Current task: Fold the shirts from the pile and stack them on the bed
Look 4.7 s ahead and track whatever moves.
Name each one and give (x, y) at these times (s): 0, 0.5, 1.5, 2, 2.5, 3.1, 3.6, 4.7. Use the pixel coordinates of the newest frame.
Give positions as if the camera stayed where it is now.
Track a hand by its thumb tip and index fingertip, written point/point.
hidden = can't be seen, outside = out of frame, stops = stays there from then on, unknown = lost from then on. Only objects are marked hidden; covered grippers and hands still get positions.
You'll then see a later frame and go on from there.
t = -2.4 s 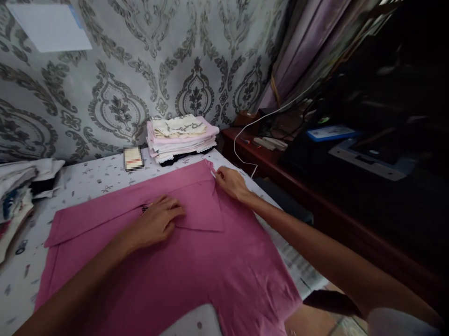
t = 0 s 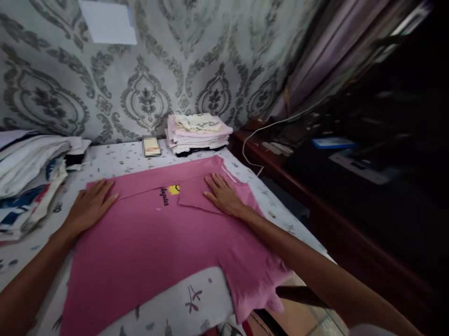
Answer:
pink T-shirt: (165, 233) (160, 233) (167, 228) (163, 210) (169, 210) (170, 206) (173, 206) (169, 205)
right hand: (202, 192)/(204, 179) (260, 223)/(260, 206) (305, 253)/(305, 260) (226, 162)/(225, 165) (259, 190)/(252, 191) (259, 186)/(249, 190) (252, 198)/(249, 190) (254, 194)/(247, 194)

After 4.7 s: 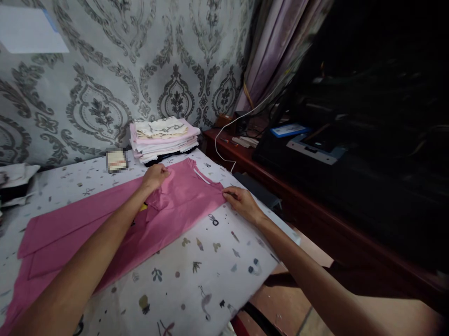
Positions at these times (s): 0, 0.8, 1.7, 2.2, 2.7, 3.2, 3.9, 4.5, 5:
left hand: (167, 172)/(165, 175) (183, 195)/(182, 184) (91, 229)/(92, 233) (38, 289)/(20, 294) (1, 277)/(4, 278) (46, 291)/(32, 298) (23, 315)/(7, 327) unknown
right hand: (223, 194)/(218, 194) (213, 200)/(203, 190) (193, 215)/(186, 201) (154, 220)/(146, 215) (153, 224)/(144, 212) (153, 222)/(147, 209) (169, 208)/(165, 196) (222, 184)/(217, 185) (224, 197)/(224, 199)

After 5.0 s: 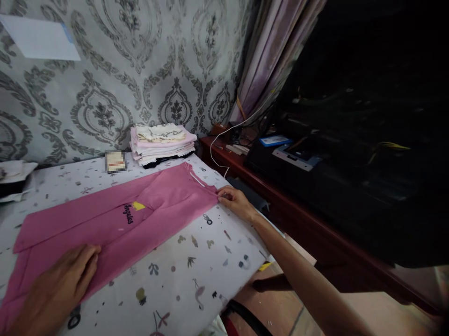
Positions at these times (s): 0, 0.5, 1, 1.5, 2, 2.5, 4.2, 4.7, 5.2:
left hand: (93, 262)/(101, 251) (143, 195)/(140, 199) (154, 178)/(152, 179) (155, 182)/(152, 183) (149, 183)/(147, 181) (85, 261)/(75, 268) unknown
right hand: (218, 198)/(218, 199) (216, 196)/(216, 198) (217, 195)/(214, 190) (218, 196)/(214, 188) (215, 194)/(211, 190) (161, 181)/(157, 179) (163, 182)/(156, 181) (187, 181)/(189, 177) (203, 188)/(202, 184)

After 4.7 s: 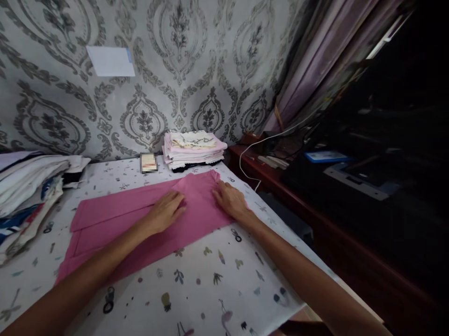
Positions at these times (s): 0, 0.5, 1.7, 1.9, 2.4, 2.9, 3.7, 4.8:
pink T-shirt: (154, 221) (153, 219) (157, 221) (157, 219) (159, 217) (159, 218) (164, 220) (167, 221)
left hand: (186, 207)/(186, 205) (187, 221)/(187, 217) (213, 237)/(221, 218) (221, 245)/(228, 222) (221, 250)/(227, 227) (172, 242)/(179, 218) (97, 230)/(97, 210) (213, 173)/(216, 172)
right hand: (215, 191)/(217, 186) (232, 200)/(230, 196) (236, 202)/(231, 199) (240, 206)/(233, 198) (215, 212)/(208, 201) (213, 209)/(209, 195) (204, 203)/(202, 193) (231, 183)/(227, 178)

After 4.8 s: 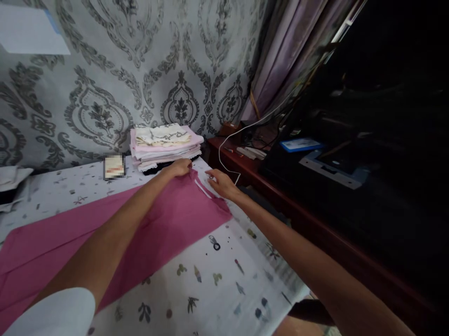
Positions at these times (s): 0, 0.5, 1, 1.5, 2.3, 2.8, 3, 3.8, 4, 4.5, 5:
pink T-shirt: (140, 233) (142, 237) (141, 236) (135, 237) (87, 259) (95, 254) (91, 255) (102, 252) (101, 250) (105, 247) (96, 253)
left hand: (189, 171)/(193, 169) (189, 168)/(191, 169) (190, 169)/(191, 169) (188, 174)/(193, 172) (119, 179)/(121, 174) (102, 200)/(109, 198) (104, 198)/(114, 195) (159, 195)/(160, 183) (155, 188)/(158, 179) (144, 189)/(145, 184) (118, 178)/(110, 171)
right hand: (208, 182)/(203, 177) (196, 172)/(199, 173) (200, 174)/(197, 173) (218, 205)/(223, 203) (126, 255)/(138, 259) (118, 278)/(115, 282) (96, 288)/(100, 286) (138, 245)/(145, 217) (147, 246)/(154, 218) (164, 238)/(177, 240) (119, 260)/(129, 254)

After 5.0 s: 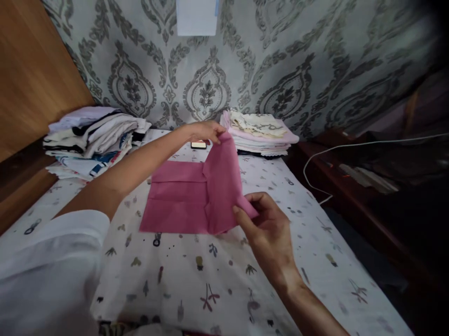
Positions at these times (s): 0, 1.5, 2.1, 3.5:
pink T-shirt: (200, 194) (178, 195) (174, 192) (249, 129)
left hand: (218, 148)/(216, 140) (190, 175)/(195, 165) (190, 167)/(194, 158) unknown
right hand: (234, 205)/(239, 206) (132, 232)/(135, 207) (163, 226)/(159, 207) (293, 131)/(288, 126)

